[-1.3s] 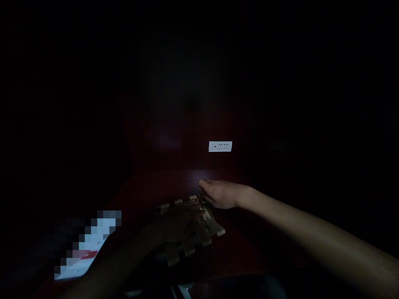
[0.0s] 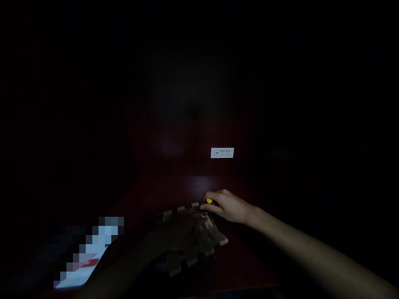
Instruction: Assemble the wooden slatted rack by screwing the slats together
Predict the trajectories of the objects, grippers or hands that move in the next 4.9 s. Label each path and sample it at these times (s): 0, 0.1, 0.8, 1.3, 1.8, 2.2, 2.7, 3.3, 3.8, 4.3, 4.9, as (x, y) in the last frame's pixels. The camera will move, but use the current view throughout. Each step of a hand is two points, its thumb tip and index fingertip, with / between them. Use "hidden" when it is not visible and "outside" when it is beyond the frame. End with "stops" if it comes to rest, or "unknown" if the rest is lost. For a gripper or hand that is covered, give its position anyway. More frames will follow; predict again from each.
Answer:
right hand: (203, 206)/(206, 207) (204, 203)/(206, 205) (210, 199)/(200, 197) (204, 200)/(200, 194) (211, 199)/(202, 192) (211, 198)/(202, 192) (208, 198)/(203, 195) (208, 198)/(207, 194) (207, 200)/(205, 197) (209, 199)/(211, 196) (210, 199)/(203, 195)

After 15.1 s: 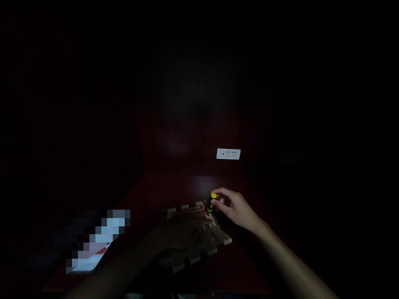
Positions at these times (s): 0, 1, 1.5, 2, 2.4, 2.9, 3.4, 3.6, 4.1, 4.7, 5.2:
yellow and black screwdriver: (211, 203) (213, 202) (213, 200) (218, 203) (223, 209) (232, 215) (231, 220) (231, 222) (235, 236) (231, 234) (230, 232)
wooden slatted rack: (194, 235) (194, 234) (194, 236) (194, 235) (194, 239) (195, 243) (195, 244) (195, 243) (195, 246) stops
left hand: (201, 232)/(213, 222) (200, 230)/(212, 222) (199, 230)/(212, 221) (198, 229)/(209, 222) (201, 250)/(209, 226) (204, 260)/(215, 236) (208, 264)/(217, 240) (208, 262)/(216, 243) (213, 271)/(218, 246) (212, 273)/(223, 243) (212, 271)/(223, 243)
right hand: (214, 201)/(211, 196) (211, 206)/(214, 209) (208, 204)/(218, 208) (212, 203)/(222, 208) (219, 211)/(221, 212) (229, 218)/(228, 214) (229, 224)/(227, 216) (230, 228)/(226, 219) (236, 244)/(229, 232) (235, 242)/(227, 236) (228, 236)/(234, 238)

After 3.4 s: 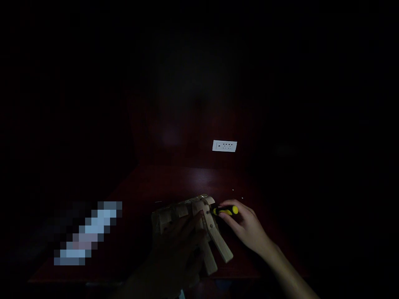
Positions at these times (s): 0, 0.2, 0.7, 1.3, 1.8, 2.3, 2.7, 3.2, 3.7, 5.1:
yellow and black screwdriver: (224, 210) (224, 213) (228, 226) (225, 224) (223, 223) (221, 218) (221, 214) (218, 211) (215, 210) (228, 193)
wooden slatted rack: (188, 234) (188, 233) (188, 236) (188, 237) (189, 236) (189, 236) (188, 236) (187, 235) (187, 235) (188, 219)
left hand: (200, 254)/(210, 230) (200, 251)/(209, 233) (205, 260)/(211, 235) (204, 262)/(216, 233) (204, 260)/(216, 233) (206, 260)/(217, 233) (205, 259)/(216, 232) (206, 259)/(217, 232) (206, 257)/(214, 230) (204, 233)/(210, 224)
right hand: (223, 215)/(221, 207) (224, 218)/(220, 209) (229, 234)/(222, 223) (228, 232)/(220, 226) (221, 226)/(227, 228) (224, 225)/(226, 225) (219, 220)/(224, 217) (216, 218)/(222, 213) (220, 214)/(220, 215) (230, 195)/(229, 192)

